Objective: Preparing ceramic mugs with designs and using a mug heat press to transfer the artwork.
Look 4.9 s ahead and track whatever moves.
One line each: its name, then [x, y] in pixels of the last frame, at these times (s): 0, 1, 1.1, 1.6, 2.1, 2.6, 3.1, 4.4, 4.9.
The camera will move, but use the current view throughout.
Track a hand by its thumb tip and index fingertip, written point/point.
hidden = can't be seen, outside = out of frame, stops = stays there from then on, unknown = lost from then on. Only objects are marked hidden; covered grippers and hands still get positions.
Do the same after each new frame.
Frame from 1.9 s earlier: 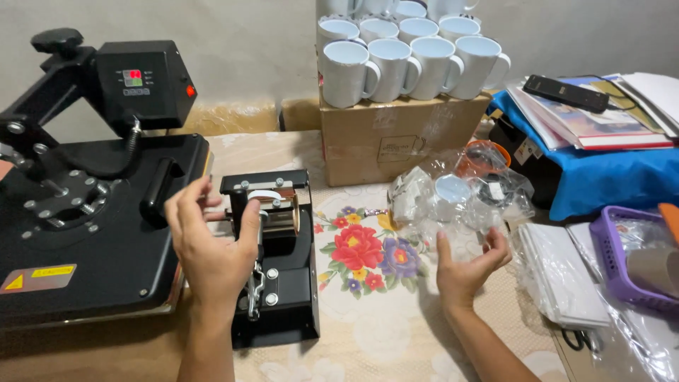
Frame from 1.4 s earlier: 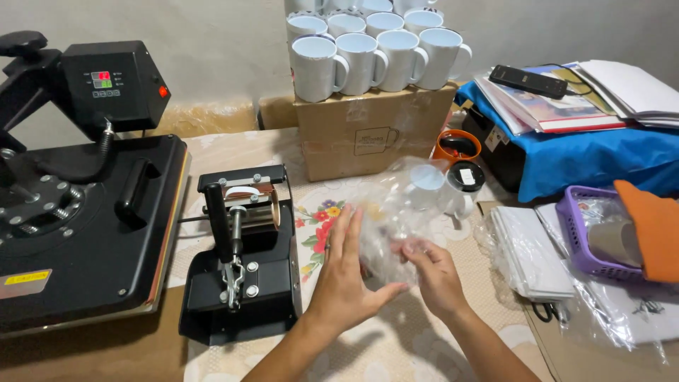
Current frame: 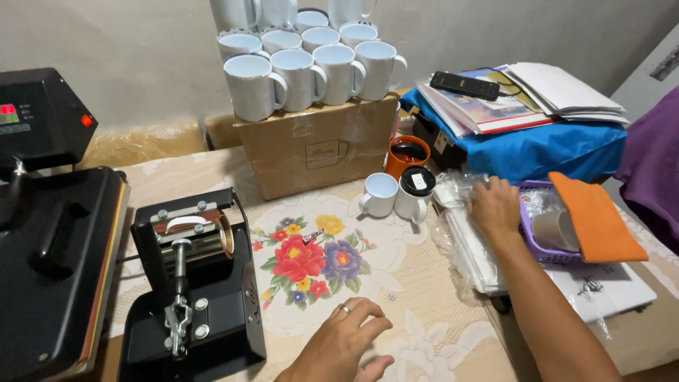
small metal clip: [313, 236] [313, 236] [313, 236] [313, 236] [313, 236] [313, 236] [326, 245] hidden hidden
left hand: [388, 361]/[388, 331] outside/[355, 364] outside/[342, 362] [343, 345]/[338, 331] [184, 236]/[152, 223] [160, 225]/[156, 209] [168, 228]/[166, 212] [181, 230]/[159, 210] [188, 233]/[161, 212]
right hand: [465, 197]/[476, 194] [460, 200]/[489, 190] [457, 201]/[482, 188] [326, 297]/[350, 306] [332, 299]/[347, 302] [329, 283]/[332, 278] [344, 245]/[333, 244] unknown

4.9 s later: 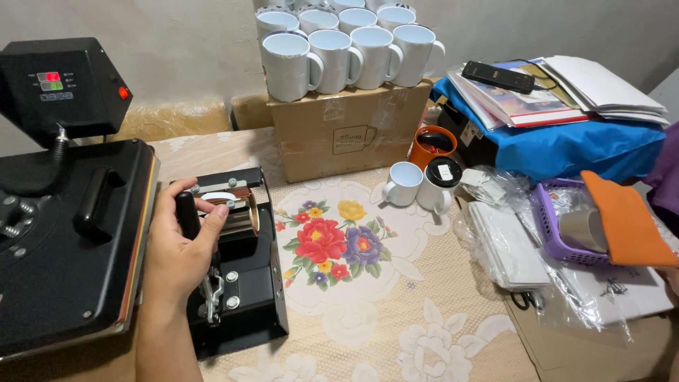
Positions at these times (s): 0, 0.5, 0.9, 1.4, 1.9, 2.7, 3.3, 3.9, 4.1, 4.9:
left hand: [221, 206]/[194, 184] [221, 204]/[200, 182] [207, 198]/[202, 188] [197, 201]/[199, 185] [197, 198]/[203, 190] [200, 195]/[204, 188] [203, 196]/[210, 188] [201, 199]/[207, 187] [200, 200]/[207, 188] [203, 204]/[209, 192]

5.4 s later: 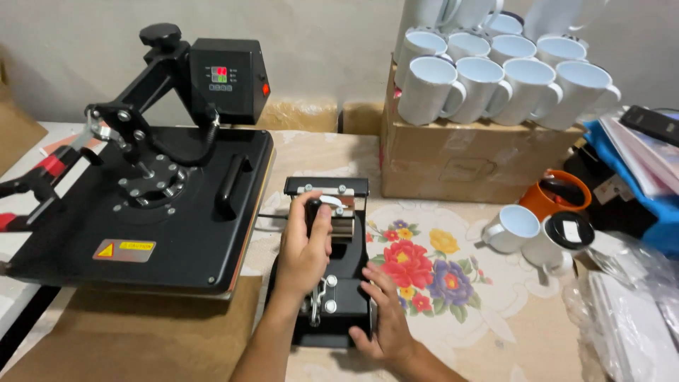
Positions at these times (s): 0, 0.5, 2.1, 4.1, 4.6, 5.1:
left hand: [324, 209]/[326, 195] [319, 254]/[313, 235] [330, 202]/[332, 192] [334, 228]/[334, 232] [335, 234]/[335, 237] [332, 205]/[330, 233]
right hand: [353, 328]/[361, 284] [358, 311]/[363, 280] [355, 311]/[361, 278] unknown

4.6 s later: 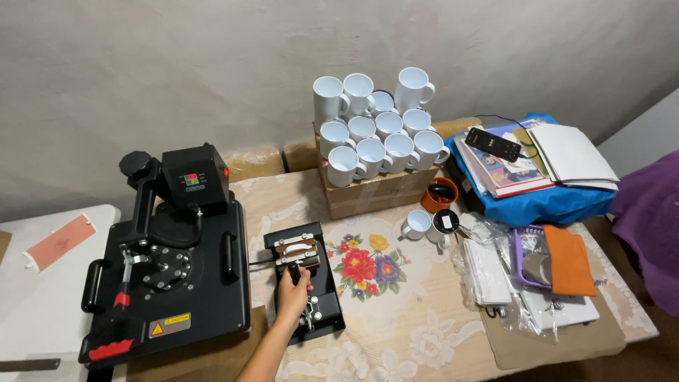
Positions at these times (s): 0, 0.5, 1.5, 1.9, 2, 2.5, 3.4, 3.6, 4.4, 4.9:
left hand: [305, 271]/[306, 271] [298, 255]/[302, 273] [294, 252]/[299, 276] [297, 253]/[303, 273] [297, 252]/[305, 272] [296, 253]/[302, 274] [296, 248]/[301, 268] [299, 246]/[303, 268] stops

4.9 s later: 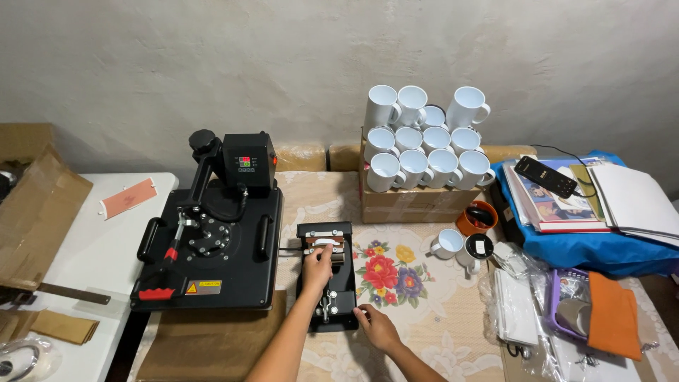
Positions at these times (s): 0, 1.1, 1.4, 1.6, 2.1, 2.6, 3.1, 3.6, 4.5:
orange cloth: [613, 316] [613, 316] [610, 302] [610, 298] [547, 307] [401, 333] [426, 293] [418, 264] [414, 350]
small white mug: [448, 244] [448, 244] [448, 244] [448, 244] [448, 244] [448, 244] [448, 244] [448, 244] [404, 293]
left hand: [331, 244]/[331, 260] [318, 291]/[299, 284] [340, 303]/[318, 302] [360, 317]/[336, 312] [371, 310]/[346, 302] [318, 301]/[301, 292] [305, 326]/[289, 315] [303, 340]/[283, 335] [394, 323]/[396, 327]
right hand: [354, 308]/[356, 309] [578, 321]/[578, 320] [580, 309]/[608, 302] [605, 317]/[617, 300] [547, 313]/[550, 304] [410, 337]/[401, 326] [432, 292]/[428, 282] [426, 256]/[425, 246] [424, 343]/[403, 332]

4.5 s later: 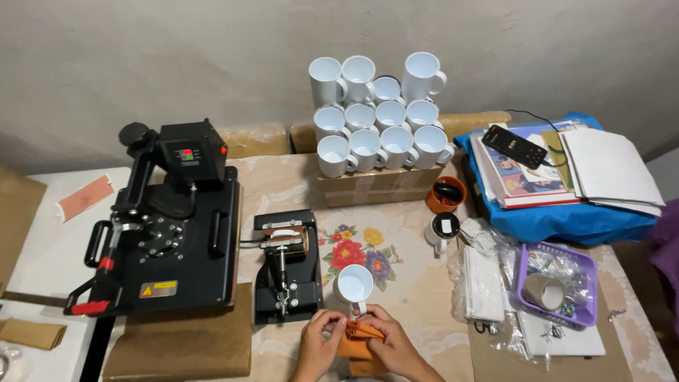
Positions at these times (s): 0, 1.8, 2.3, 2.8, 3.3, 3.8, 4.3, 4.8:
orange cloth: [362, 346] [371, 327] [375, 320] [378, 312] [342, 281] [306, 282] stops
small white mug: [354, 286] [292, 174] [312, 193] [302, 190] stops
left hand: [344, 319]/[347, 321] [289, 188]/[287, 195] [304, 203]/[303, 203] [283, 182]/[285, 180] [290, 245]/[285, 238] [284, 232]/[283, 253] stops
right hand: [372, 338]/[351, 328] [396, 333]/[379, 321] unknown

